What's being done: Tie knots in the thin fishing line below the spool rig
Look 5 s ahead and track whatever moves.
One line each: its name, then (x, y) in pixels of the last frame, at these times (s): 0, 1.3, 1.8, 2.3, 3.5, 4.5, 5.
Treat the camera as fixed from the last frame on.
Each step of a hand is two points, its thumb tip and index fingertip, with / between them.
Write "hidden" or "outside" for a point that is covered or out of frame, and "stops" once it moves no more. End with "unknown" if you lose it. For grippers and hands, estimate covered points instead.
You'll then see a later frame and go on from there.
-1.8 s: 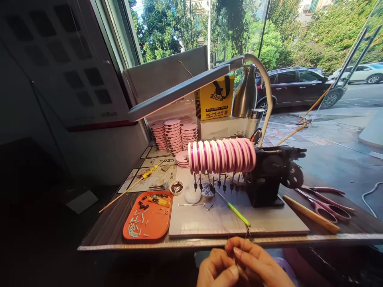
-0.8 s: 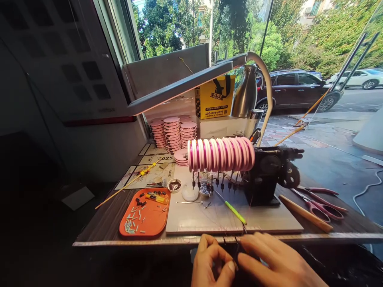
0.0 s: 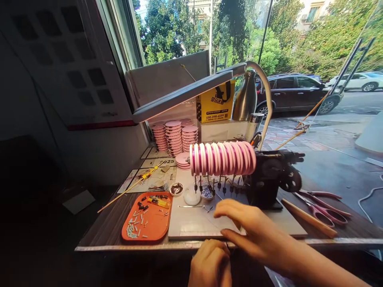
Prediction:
thin fishing line: hidden (234, 257) (226, 254) (227, 244) hidden (232, 252) (233, 256)
left hand: (220, 258)/(229, 265) (234, 259)/(231, 269) (232, 252)/(224, 262) (225, 249)/(228, 261) (221, 251)/(224, 261) (229, 265)/(226, 261) (231, 266)/(229, 262)
right hand: (226, 227)/(219, 226) (238, 258)/(238, 267) (227, 250)/(232, 262) (226, 223)/(231, 236) (231, 245)/(237, 254) (240, 255)/(240, 267) (249, 279)/(237, 277)

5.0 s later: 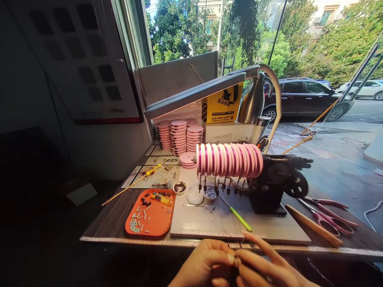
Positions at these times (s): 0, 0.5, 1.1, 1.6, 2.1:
thin fishing line: (236, 255) (232, 247) (232, 251) stops
left hand: (234, 265)/(231, 261) (226, 253)/(225, 265) (217, 253)/(226, 263) (232, 261)/(229, 259) (236, 259)/(230, 256)
right hand: (253, 279)/(240, 277) (248, 272)/outside (215, 236)/(213, 240) (245, 260)/(235, 262) unknown

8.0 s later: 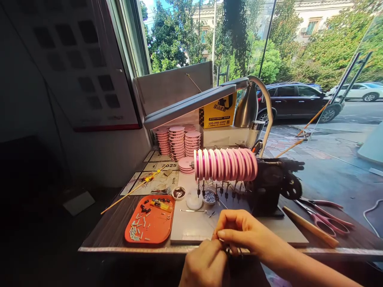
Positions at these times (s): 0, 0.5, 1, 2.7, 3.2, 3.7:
thin fishing line: (223, 242) (237, 265) (229, 259) (245, 268) (255, 265) (251, 260)
left hand: (220, 255)/(229, 260) (230, 275)/(229, 269) (230, 265)/(227, 269) (241, 279)/(237, 283) outside (250, 283)/outside
right hand: (217, 237)/(222, 240) (239, 278)/outside unknown

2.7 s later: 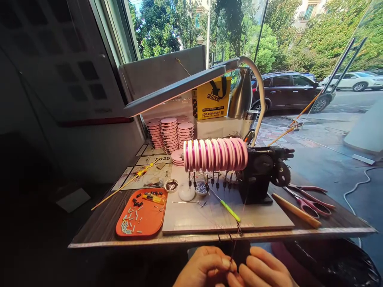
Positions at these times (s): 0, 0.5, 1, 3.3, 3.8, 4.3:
thin fishing line: (232, 255) (242, 252) (238, 247) (242, 251) stops
left hand: (228, 266)/(224, 269) (238, 275)/(235, 278) (236, 269)/(234, 273) unknown

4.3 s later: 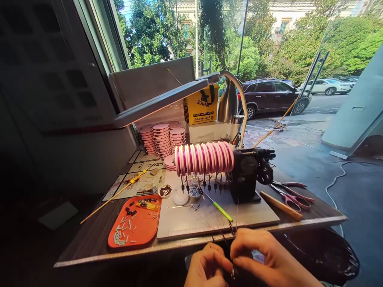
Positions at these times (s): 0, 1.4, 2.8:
thin fishing line: (233, 251) (233, 247) (222, 241)
left hand: (229, 280)/(231, 274) (233, 273)/(229, 275) (217, 250)/(210, 258)
right hand: (234, 259)/(235, 268) (251, 247)/(248, 258) (231, 237)/(229, 245)

